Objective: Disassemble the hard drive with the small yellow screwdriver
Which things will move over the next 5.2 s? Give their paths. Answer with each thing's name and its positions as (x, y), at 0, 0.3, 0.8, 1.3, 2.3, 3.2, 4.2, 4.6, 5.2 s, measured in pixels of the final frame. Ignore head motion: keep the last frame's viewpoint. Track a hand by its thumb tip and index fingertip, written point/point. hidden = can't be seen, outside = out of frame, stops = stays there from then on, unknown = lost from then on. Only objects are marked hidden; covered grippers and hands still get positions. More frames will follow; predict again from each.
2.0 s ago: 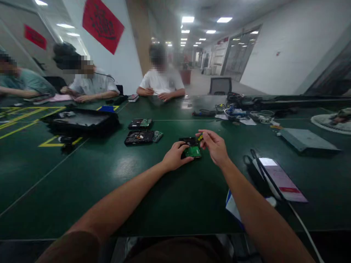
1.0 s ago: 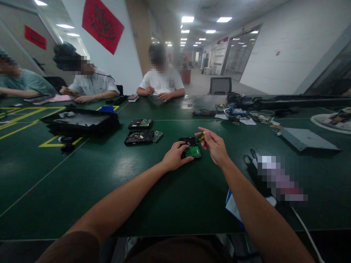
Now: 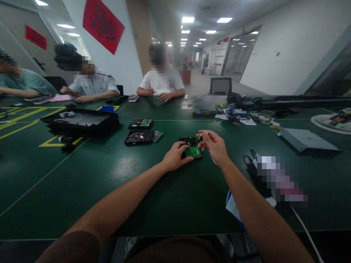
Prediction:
small yellow and black screwdriver: (200, 139) (200, 137) (199, 140) (199, 140) (199, 140) (198, 141) (212, 144) (210, 145) (212, 153)
right hand: (204, 133)/(200, 131) (205, 131)/(199, 130) (203, 133)/(199, 135) (203, 133)/(197, 133) (203, 133)/(198, 135) (202, 134)/(199, 136) (208, 142)/(209, 138) (207, 141)/(205, 138) (201, 140)/(200, 138)

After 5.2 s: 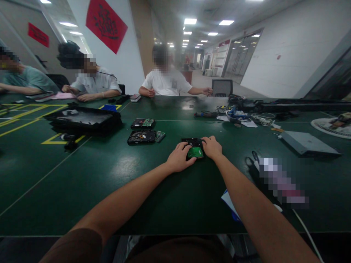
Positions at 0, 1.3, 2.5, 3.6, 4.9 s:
small yellow and black screwdriver: (214, 154) (214, 156) (210, 147) (214, 148) (227, 113)
right hand: (203, 141)/(202, 139) (206, 140)/(205, 141) (201, 146)/(201, 147) (207, 141)/(206, 137) (225, 99)/(227, 100)

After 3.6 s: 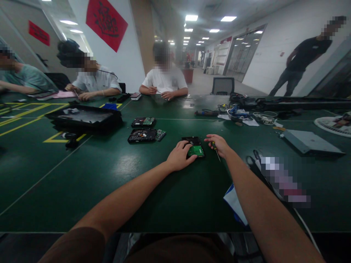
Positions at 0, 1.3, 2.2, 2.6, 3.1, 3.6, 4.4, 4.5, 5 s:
small yellow and black screwdriver: (214, 147) (229, 111) (219, 124) (220, 128) (215, 132) (215, 133) (222, 119) (218, 124) (214, 133)
right hand: (208, 140)/(207, 136) (226, 97)/(229, 98) (211, 126)/(220, 117) (213, 129)/(221, 121) (212, 137)/(221, 123) (210, 138)/(219, 123) (214, 125)/(231, 106) (213, 129)/(225, 113) (210, 137)/(218, 123)

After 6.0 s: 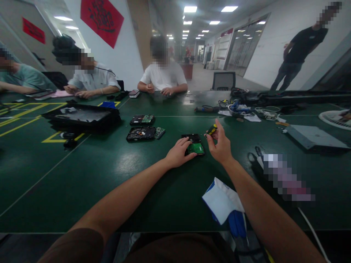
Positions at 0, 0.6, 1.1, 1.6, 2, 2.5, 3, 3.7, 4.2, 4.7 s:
small yellow and black screwdriver: (211, 130) (214, 131) (203, 127) (218, 132) (211, 119) (213, 125) (210, 129) stops
right hand: (208, 136)/(216, 120) (210, 137)/(221, 120) (199, 130)/(215, 114) (215, 132)/(230, 121) (200, 120)/(224, 107) (209, 129)/(220, 116) (206, 135)/(215, 118) stops

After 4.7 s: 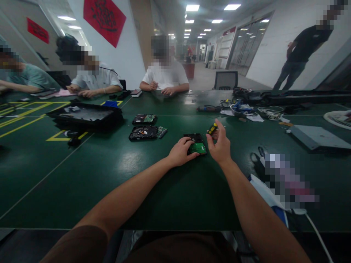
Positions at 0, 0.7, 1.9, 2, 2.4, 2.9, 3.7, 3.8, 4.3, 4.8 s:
small yellow and black screwdriver: (212, 129) (210, 128) (203, 127) (203, 127) (202, 128) (202, 129) (202, 127) stops
black hard drive with green circuit board: (195, 145) (190, 144) (186, 144) stops
left hand: (198, 154)/(195, 143) (193, 154)/(190, 143) (188, 153)/(187, 142) stops
right hand: (208, 135)/(216, 119) (206, 134)/(216, 118) (199, 132)/(208, 117) (199, 133)/(209, 117) (198, 134)/(207, 119) (199, 134)/(207, 118) (199, 133)/(208, 116) (199, 133)/(205, 117) stops

